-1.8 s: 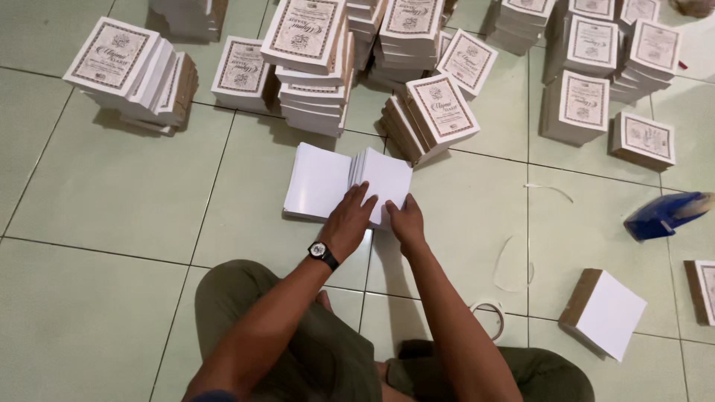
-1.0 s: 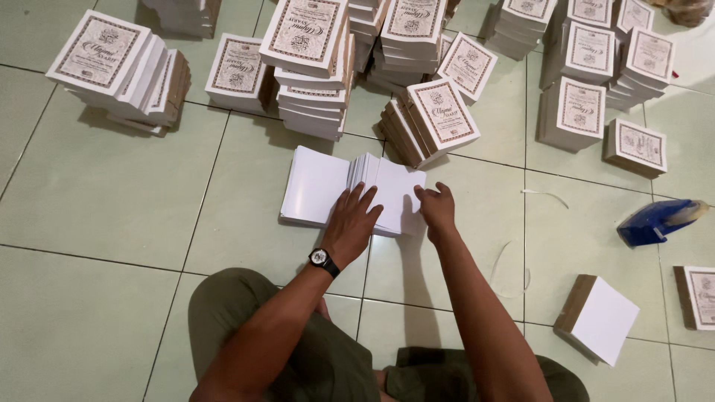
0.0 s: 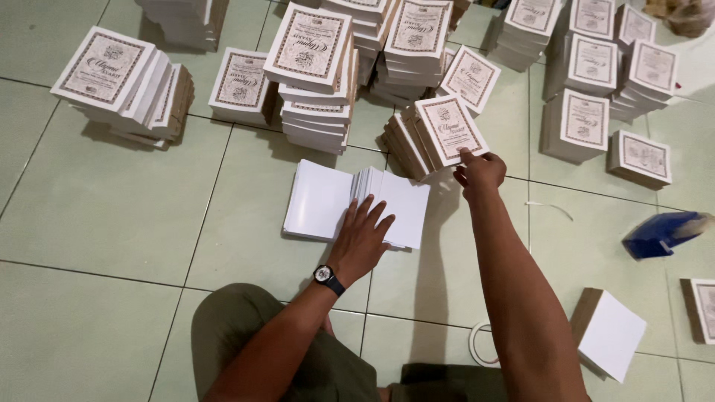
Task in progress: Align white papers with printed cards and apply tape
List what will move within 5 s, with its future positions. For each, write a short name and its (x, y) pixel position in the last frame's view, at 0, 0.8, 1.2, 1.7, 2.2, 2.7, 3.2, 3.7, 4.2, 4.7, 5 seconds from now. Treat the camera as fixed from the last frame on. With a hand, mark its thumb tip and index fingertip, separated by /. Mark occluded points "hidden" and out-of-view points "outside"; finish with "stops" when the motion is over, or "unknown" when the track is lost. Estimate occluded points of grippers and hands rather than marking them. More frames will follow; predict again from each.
printed booklet with brown spine: (451, 130) (465, 268) (454, 336) (434, 320) (452, 314) (448, 319) (449, 316) (452, 319) (441, 329) stops
left hand: (387, 245)/(392, 217) (454, 265)/(447, 252) (448, 335)/(438, 316) (426, 304)/(411, 296) (429, 306)/(427, 290) (414, 311)/(425, 291) (414, 314)/(422, 291) (414, 316)/(427, 300) (427, 318)/(419, 301) stops
right hand: (462, 149)/(481, 155) (478, 297)/(488, 288) (475, 336)/(482, 313) (445, 318)/(451, 304) (460, 320)/(471, 306) (462, 338)/(482, 309) (467, 335)/(469, 314) (469, 333)/(470, 317) (459, 329)/(460, 321) (467, 325)/(466, 314) (462, 324)/(461, 315)

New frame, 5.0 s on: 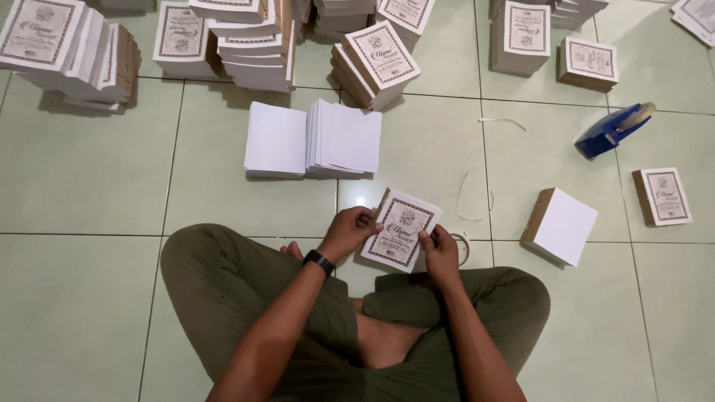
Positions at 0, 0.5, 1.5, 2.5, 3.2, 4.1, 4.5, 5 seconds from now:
printed booklet with brown spine: (400, 230) (405, 232) (391, 206) (380, 226) (370, 218) (356, 217) stops
left hand: (386, 227)/(377, 218) (384, 226)/(376, 218) (387, 233)/(381, 215) (378, 221)/(370, 222) (365, 222)/(354, 224) stops
right hand: (422, 230)/(420, 224) (424, 230)/(424, 223) (412, 222)/(427, 211) (410, 220)/(407, 211) (402, 202)/(400, 199) (391, 200)/(396, 198) stops

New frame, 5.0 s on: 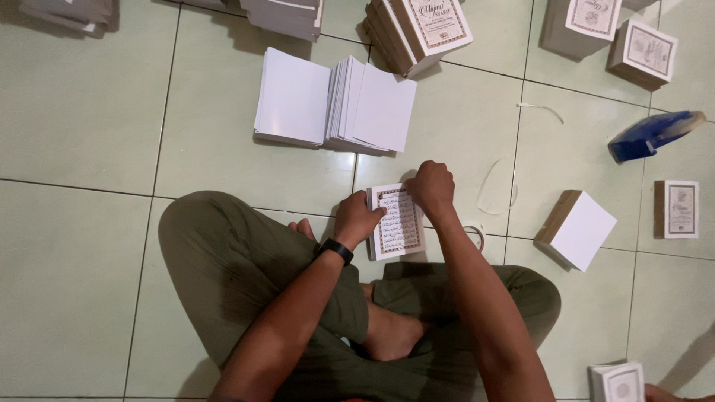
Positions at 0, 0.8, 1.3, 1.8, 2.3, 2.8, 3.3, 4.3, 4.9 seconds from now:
printed booklet with brown spine: (397, 220) (395, 217) (395, 216) (389, 213) (386, 205) stops
folded white sheet with gold print inside: (293, 96) (293, 96) (293, 96) (293, 96) (293, 96) (299, 108) (412, 258) (448, 291) (386, 308)
thin white tape backing strip: hidden (418, 186) (420, 193) (462, 237) (492, 196) (465, 193) stops
left hand: (383, 207)/(374, 207) (380, 206)/(368, 200) (380, 205)/(367, 198) (377, 205)/(361, 197) (304, 140)/(312, 118) (263, 147)/(274, 150) (370, 287)/(342, 279) (358, 308)/(345, 253) (380, 306)/(386, 290)
right hand: (413, 184)/(421, 184) (417, 182)/(418, 182) (422, 185)/(420, 184) (481, 225)/(480, 226) (512, 203)/(508, 199) (518, 200)/(522, 196) (468, 268)/(429, 234) (510, 320)/(512, 278) (405, 334)/(416, 288)

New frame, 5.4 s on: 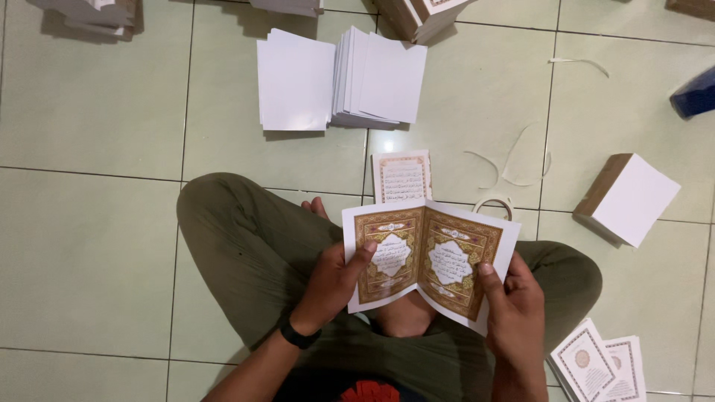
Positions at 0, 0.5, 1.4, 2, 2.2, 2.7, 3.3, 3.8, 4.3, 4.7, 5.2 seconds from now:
folded white sheet with gold print inside: (425, 259) (389, 251) (402, 185) (403, 178) stops
left hand: (373, 243)/(383, 237) (375, 237)/(390, 218) (388, 177)/(381, 180) (379, 177)/(372, 181) stops
right hand: (484, 264)/(480, 244) (399, 275)/(393, 250) (430, 192)/(434, 187) (434, 185)/(436, 181) stops

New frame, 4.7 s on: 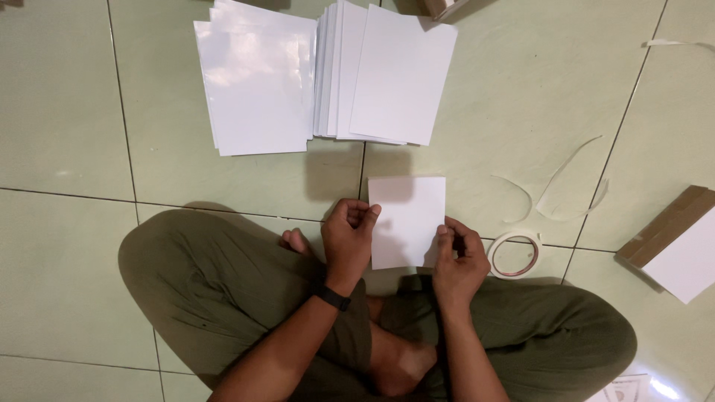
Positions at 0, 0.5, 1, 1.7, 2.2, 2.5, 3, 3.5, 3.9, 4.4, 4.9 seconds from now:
right hand: (446, 226)/(449, 221) (447, 227)/(449, 220) (446, 226)/(449, 220) (446, 227)/(450, 220) (446, 228)/(451, 221) (443, 229)/(451, 220) (441, 229)/(450, 218) (455, 234)/(459, 225) (436, 255)/(446, 250) stops

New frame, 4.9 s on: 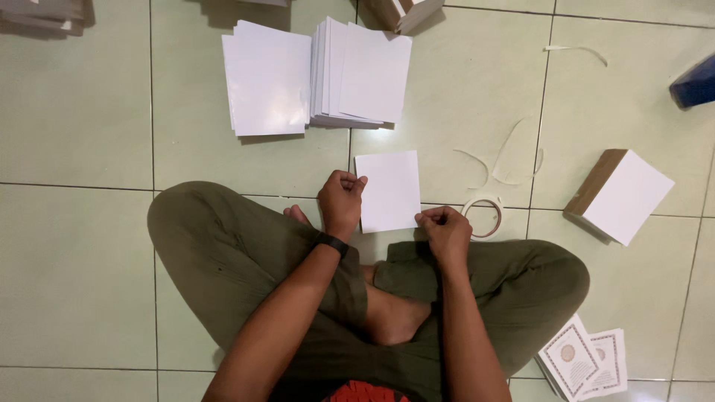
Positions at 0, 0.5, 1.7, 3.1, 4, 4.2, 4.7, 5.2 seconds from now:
printed booklet with brown spine: hidden hidden (390, 198) (414, 192) (404, 186) stops
folded white sheet with gold print inside: (389, 191) (389, 192) (390, 193) (403, 194) hidden hidden hidden hidden
left hand: (363, 178)/(354, 181) (360, 176)/(347, 169) (411, 209)/(421, 166) (389, 185)/(373, 165) (380, 177)/(365, 152) (386, 184)/(375, 171) (380, 188)/(377, 175) (381, 180)/(374, 171)
right hand: (419, 217)/(427, 216) (418, 217)/(427, 215) (418, 225)/(423, 223) (427, 201)/(451, 180) (422, 195)/(438, 184) (419, 196)/(436, 187) (419, 198)/(435, 189) (420, 201)/(436, 194)

